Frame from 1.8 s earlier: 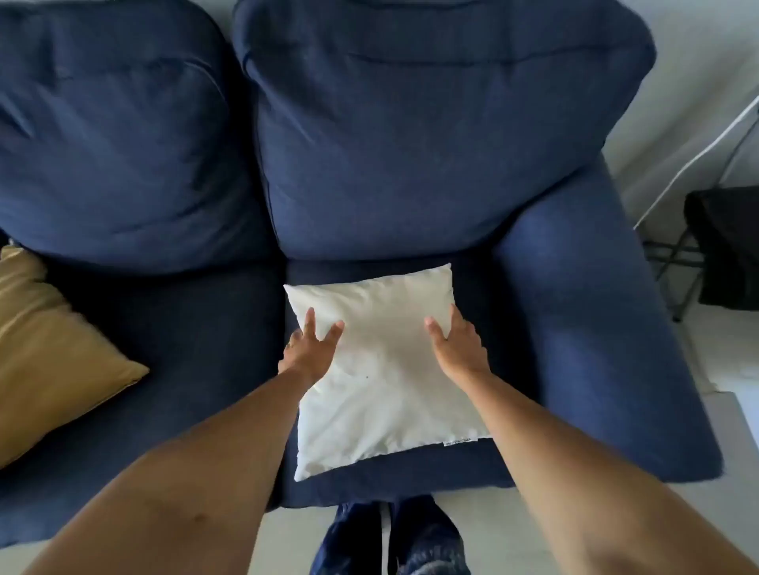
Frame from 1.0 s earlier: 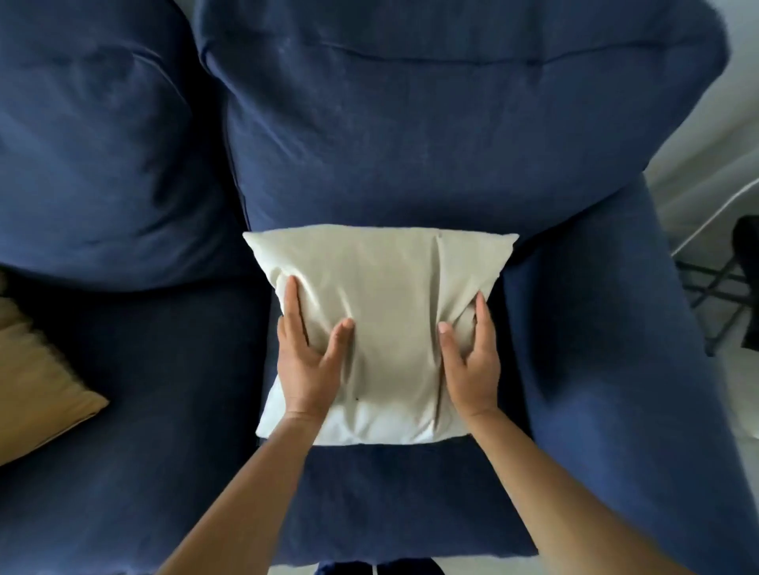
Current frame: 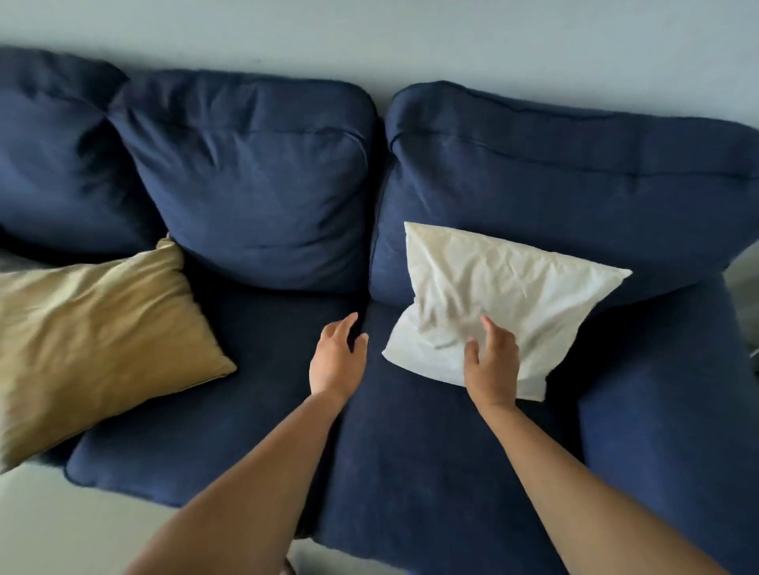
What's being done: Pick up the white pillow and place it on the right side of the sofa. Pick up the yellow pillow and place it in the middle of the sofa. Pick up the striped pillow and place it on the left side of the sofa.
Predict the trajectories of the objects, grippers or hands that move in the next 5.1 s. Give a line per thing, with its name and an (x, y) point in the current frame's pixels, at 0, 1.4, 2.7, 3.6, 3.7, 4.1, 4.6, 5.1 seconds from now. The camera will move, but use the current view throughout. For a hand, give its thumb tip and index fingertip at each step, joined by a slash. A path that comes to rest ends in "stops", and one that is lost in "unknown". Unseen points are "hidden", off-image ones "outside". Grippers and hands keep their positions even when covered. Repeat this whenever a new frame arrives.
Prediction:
yellow pillow: (95, 344) (83, 336) (242, 248) (273, 264) (266, 289) stops
left hand: (361, 333)/(351, 311) outside (106, 227)/(77, 194) (117, 255)/(89, 222) (95, 250)/(68, 220) outside outside outside
right hand: (472, 344)/(484, 323) (106, 285)/(141, 271) (208, 255)/(254, 238) (214, 265)/(244, 250) (171, 258)/(191, 233) (17, 261)/(32, 249) outside/(46, 283) outside/(33, 267)

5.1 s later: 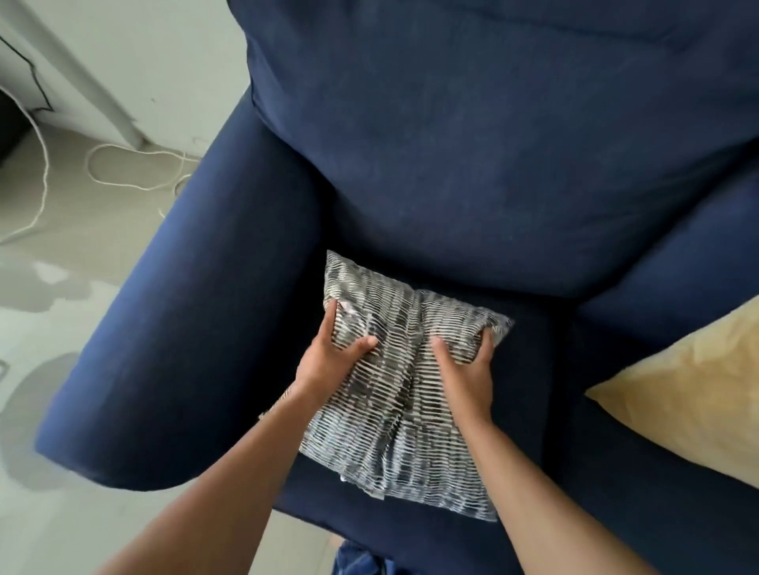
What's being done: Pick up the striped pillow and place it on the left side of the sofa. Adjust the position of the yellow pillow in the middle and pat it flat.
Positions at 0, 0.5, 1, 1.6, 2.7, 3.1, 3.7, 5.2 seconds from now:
yellow pillow: (700, 391) (700, 391) (700, 391) (700, 391) (700, 391) (700, 391) (700, 391) outside
black and white striped pillow: (397, 385) (462, 252) (458, 246) (474, 212) (466, 196) (461, 200) (460, 201) outside
left hand: (379, 334)/(335, 295) (405, 265)/(363, 212) (374, 153)/(361, 139) (428, 167)/(416, 123) (369, 164)/(333, 135) (426, 185)/(426, 146) (409, 176)/(411, 138) outside
right hand: (438, 336)/(487, 327) (508, 272)/(572, 243) (581, 204)/(598, 204) (549, 182)/(582, 151) (565, 210)/(620, 209) (496, 201)/(521, 159) (527, 208)/(549, 170) outside

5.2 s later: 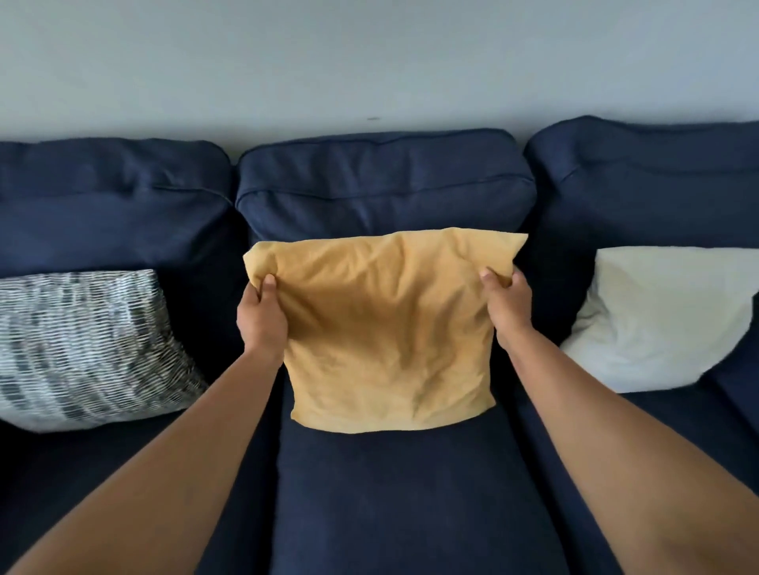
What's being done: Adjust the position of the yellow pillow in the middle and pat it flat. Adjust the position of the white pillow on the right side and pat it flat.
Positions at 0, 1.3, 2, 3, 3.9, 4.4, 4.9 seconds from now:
white pillow: (664, 318) (664, 318) (664, 318) (664, 318) (664, 318) (675, 299) (681, 298)
yellow pillow: (389, 326) (387, 325) (379, 322) (369, 333) stops
left hand: (268, 275)/(280, 282) (344, 281)/(328, 245) (359, 314)/(353, 280) (451, 317)/(453, 290) (651, 282)/(612, 260) (618, 250)/(628, 239) (699, 273)/(686, 244)
right hand: (488, 269)/(500, 266) (428, 273)/(446, 237) (375, 311)/(376, 273) (548, 306)/(555, 288) outside outside (737, 268)/(747, 238)

